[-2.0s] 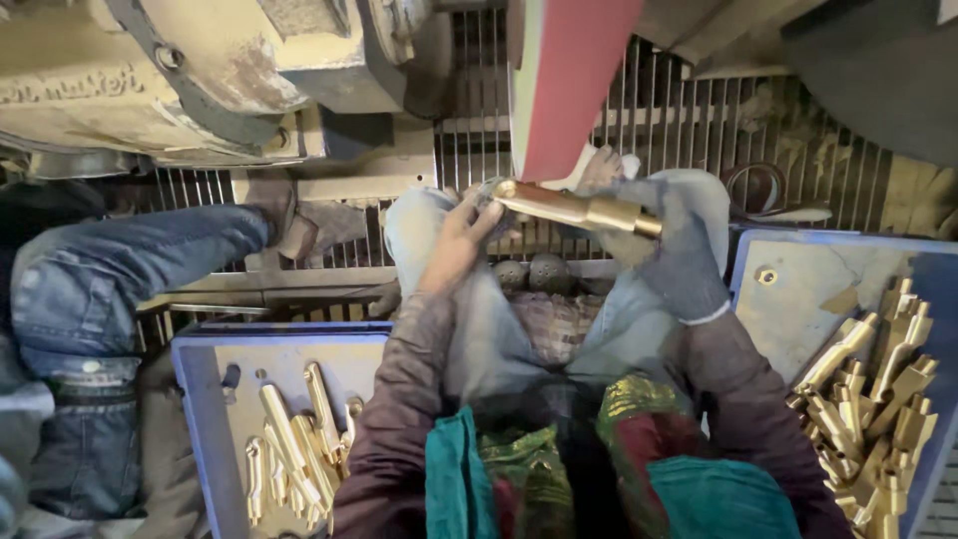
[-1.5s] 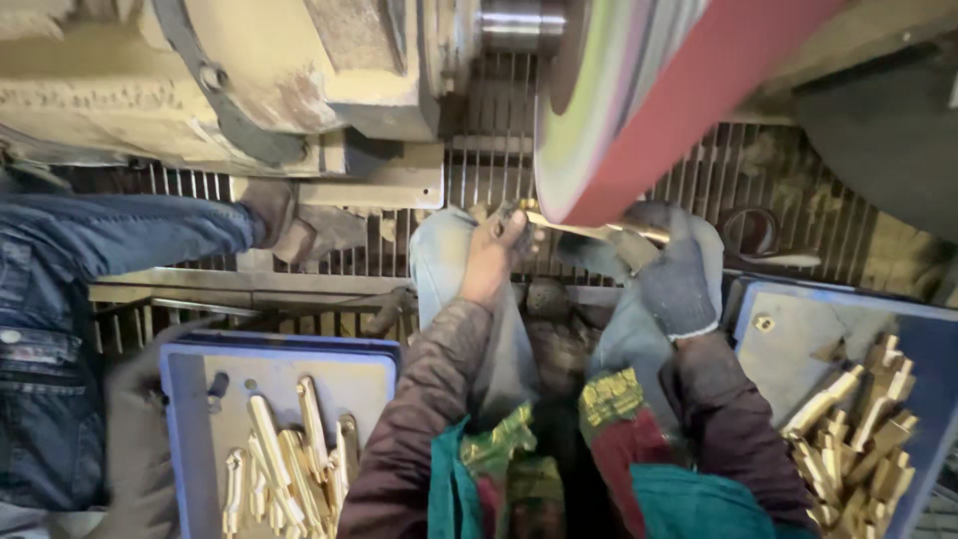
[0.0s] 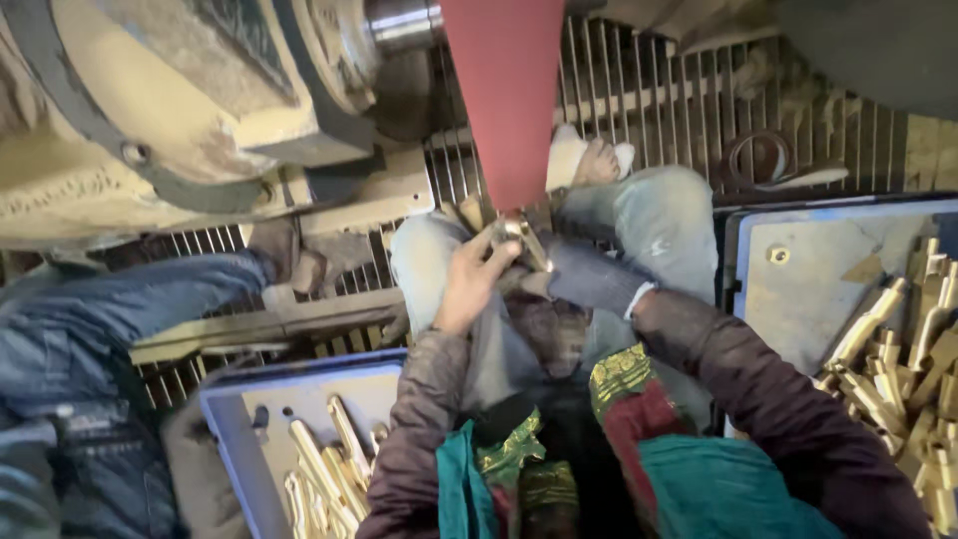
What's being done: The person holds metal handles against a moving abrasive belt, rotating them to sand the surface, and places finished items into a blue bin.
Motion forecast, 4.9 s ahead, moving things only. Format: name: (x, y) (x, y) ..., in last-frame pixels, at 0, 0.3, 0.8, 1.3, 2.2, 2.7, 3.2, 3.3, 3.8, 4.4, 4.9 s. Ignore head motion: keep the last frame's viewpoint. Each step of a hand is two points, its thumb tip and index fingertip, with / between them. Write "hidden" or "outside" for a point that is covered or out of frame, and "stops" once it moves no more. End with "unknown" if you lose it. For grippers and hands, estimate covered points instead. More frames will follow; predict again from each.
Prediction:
brass lever handle: (530, 244) (544, 255) (553, 242) (571, 222) (546, 222) (351, 386) hidden hidden hidden hidden hidden
brass lever handle: (865, 325) (865, 325) (865, 325) (865, 325) (865, 325) (865, 325) (865, 325) (865, 325) (859, 283) (826, 289) (605, 266)
left hand: (513, 245)/(518, 229) (514, 221)/(525, 228) (534, 232)/(538, 231) (537, 224)/(545, 216) (536, 229)/(545, 205) (326, 378)/(322, 363) (300, 387)/(283, 381) (317, 376)/(302, 368) (444, 280)/(445, 267) (437, 271)/(449, 261) (573, 306)/(562, 251)
right hand: (522, 284)/(515, 261) (537, 290)/(532, 287) (566, 261)/(582, 249) (589, 242)/(589, 215) (558, 245)/(560, 203) (541, 287)/(533, 242) (779, 277)/(811, 249) (817, 299)/(865, 278) (833, 273)/(874, 276) (796, 284)/(833, 272) (683, 264)/(659, 241)

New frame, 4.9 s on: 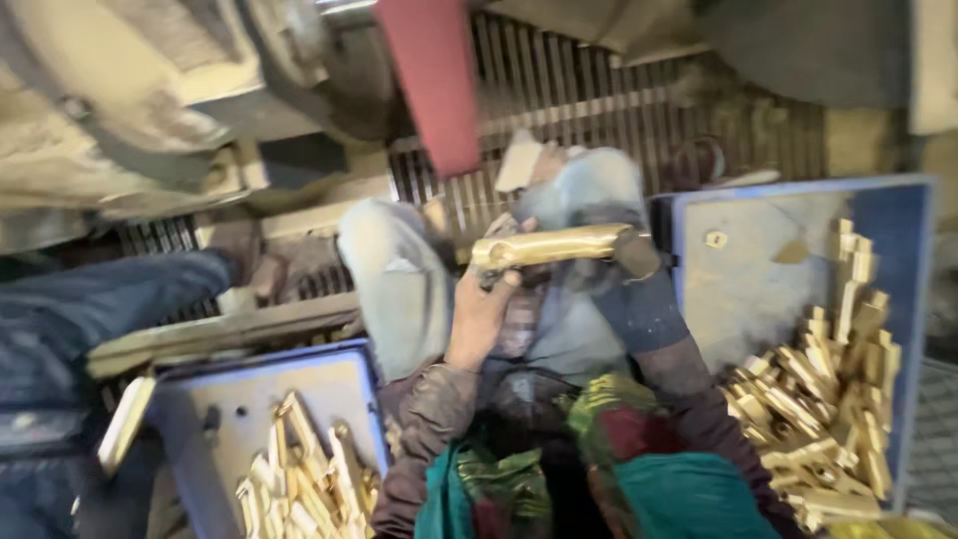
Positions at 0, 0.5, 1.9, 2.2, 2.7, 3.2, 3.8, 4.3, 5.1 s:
brass lever handle: (551, 246) (451, 197) (485, 204) (483, 191) (458, 193) (506, 215) (540, 183) (542, 178) (530, 191)
left hand: (517, 275)/(507, 227) (427, 210)/(416, 182) (416, 234)/(410, 198) (419, 213)/(419, 193) (423, 191)/(431, 187) (431, 253)/(425, 213) (470, 202)/(478, 203) (466, 202)/(476, 194) (455, 212)/(461, 198)
right hand: (619, 238)/(598, 220) (497, 207)/(512, 161) (517, 201)/(513, 169) (519, 188)/(524, 158) (512, 177)/(523, 148) (539, 227)/(547, 176) (573, 179)/(581, 157) (574, 173)/(582, 154) (557, 184)/(567, 154)

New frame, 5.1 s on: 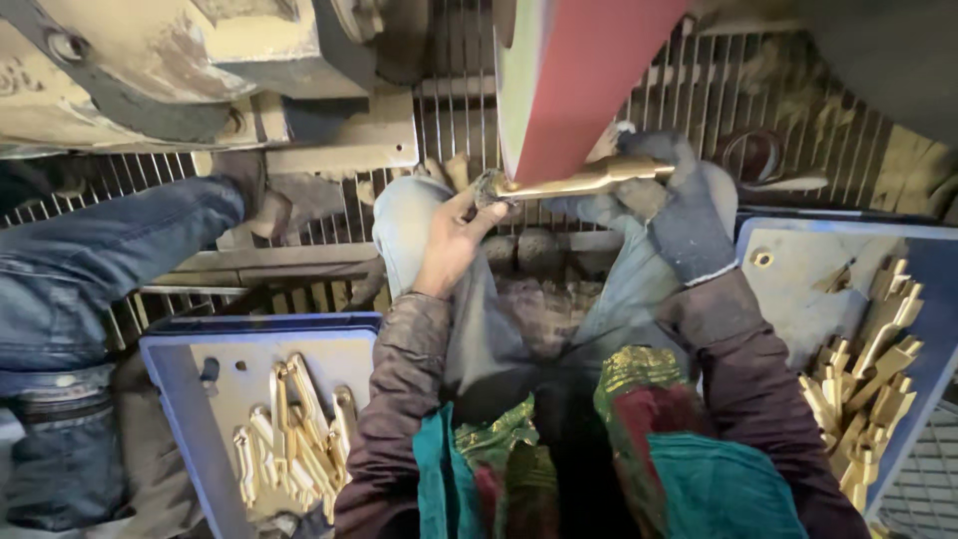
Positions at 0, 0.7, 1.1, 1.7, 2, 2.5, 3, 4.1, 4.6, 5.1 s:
brass lever handle: (584, 181) (499, 169) (496, 168) (558, 238) (548, 230) (516, 237) (524, 217) (555, 204) (576, 187) (568, 185)
left hand: (500, 196)/(506, 179) (485, 180)/(494, 179) (477, 176)/(487, 178) (463, 265)/(464, 205) (517, 255)/(511, 197) (511, 184)/(522, 184) (516, 201)/(517, 197) (529, 207)/(536, 196) (534, 184)/(548, 168) (548, 206)/(561, 183)
right hand: (621, 184)/(636, 147) (599, 167)/(620, 128) (574, 159)/(594, 117) (604, 273)/(627, 221) (552, 272)/(564, 226) (501, 268)/(478, 255) (521, 259)/(504, 217) (570, 242)/(586, 224) (600, 199)/(588, 175) (601, 208)/(613, 175)

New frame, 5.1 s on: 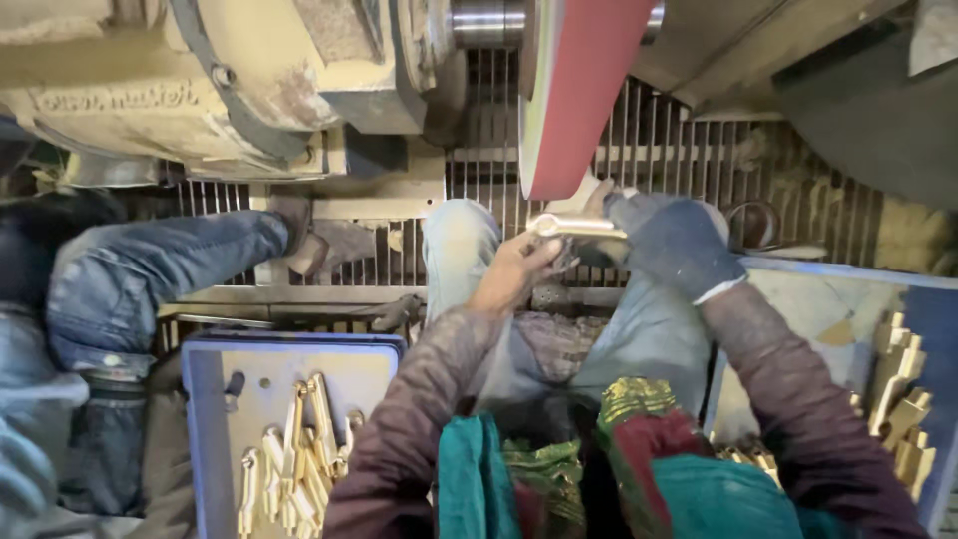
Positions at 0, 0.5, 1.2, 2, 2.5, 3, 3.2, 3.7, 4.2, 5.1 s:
brass lever handle: (578, 228) (379, 329) (331, 362) (285, 393) stops
brass lever handle: hidden hidden hidden hidden (830, 312) (532, 262) (517, 221) (512, 184) (528, 228) (519, 209)
left hand: (559, 241)/(572, 225) (324, 325)/(343, 307) (324, 347)/(303, 345) (505, 266)/(511, 256) (572, 307)/(576, 275) (499, 264)/(493, 238) (496, 228)/(495, 207) (505, 161)/(505, 179) (489, 237)/(488, 195) (494, 207)/(497, 202)
right hand: (607, 244)/(617, 216) (510, 318)/(496, 271) (762, 309)/(785, 287) (738, 386)/(750, 391) (928, 361)/(940, 336) (569, 302)/(575, 256) (564, 247)/(573, 207) (536, 250)/(543, 216) (556, 269)/(564, 224) (578, 208)/(588, 173)

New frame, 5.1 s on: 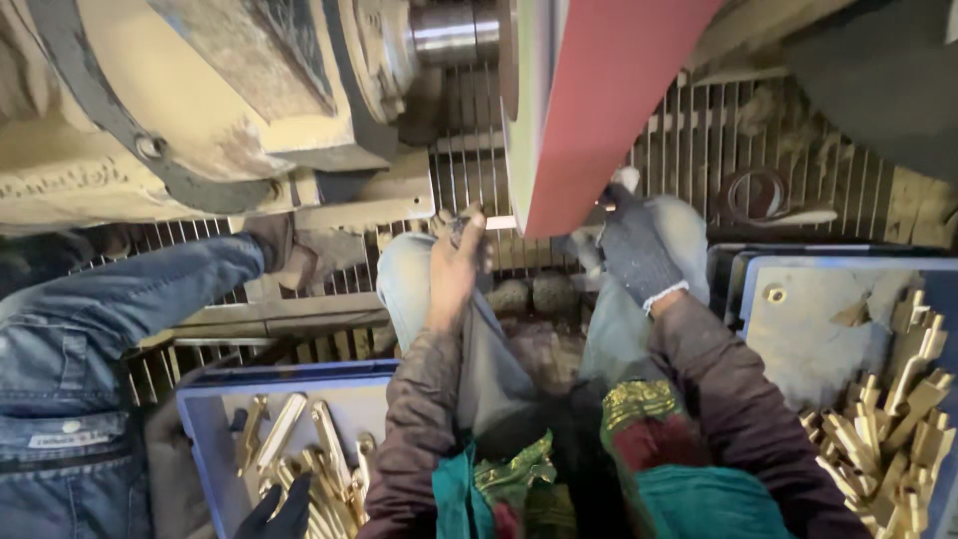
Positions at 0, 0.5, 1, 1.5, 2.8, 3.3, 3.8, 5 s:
brass lever handle: (506, 223) (571, 266) (599, 229) (599, 233) (580, 231) (507, 228) (559, 292) (542, 270)
left hand: (479, 222)/(482, 213) (485, 287)/(483, 240) (525, 237)/(531, 232) (520, 255)/(526, 235) (503, 245)/(507, 230) (488, 244)/(490, 238) (474, 305)/(468, 258) (520, 275)/(523, 267)
right hand: (570, 220)/(578, 180) (612, 269)/(616, 221) (642, 225)/(648, 204) (643, 239)/(642, 209) (632, 230)/(647, 196) (616, 214)/(633, 182) (600, 312)/(609, 262) (534, 311)/(526, 264)

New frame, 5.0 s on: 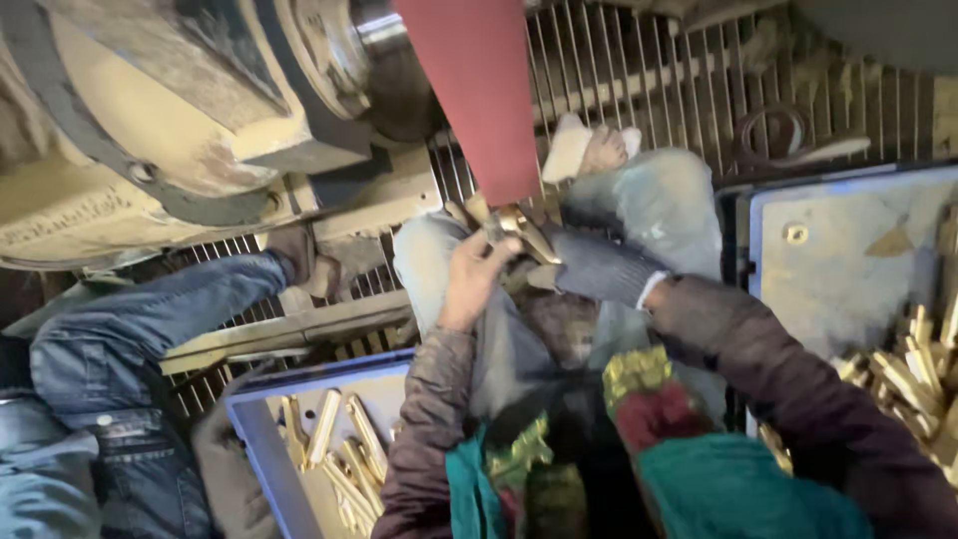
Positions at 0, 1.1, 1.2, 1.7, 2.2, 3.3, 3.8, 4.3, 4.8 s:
brass lever handle: (530, 237) (555, 224) (565, 228) (575, 202) (556, 197) (355, 410) (362, 436) stops
brass lever handle: hidden hidden hidden hidden hidden hidden hidden (806, 320) (613, 257)
left hand: (514, 247)/(518, 238) (525, 226)/(535, 224) (539, 218)/(543, 231) (540, 210)/(556, 204) (551, 213)/(566, 199) (328, 398)/(319, 392) (429, 277)/(419, 257) (462, 253)/(469, 247) (558, 286)/(543, 239)
right hand: (531, 279)/(518, 235) (566, 261)/(562, 260) (580, 248)/(592, 230) (601, 220)/(596, 188) (584, 217)/(586, 176) (706, 259)/(724, 217) (737, 395)/(740, 362) (810, 308)/(832, 286) (671, 261)/(682, 221)

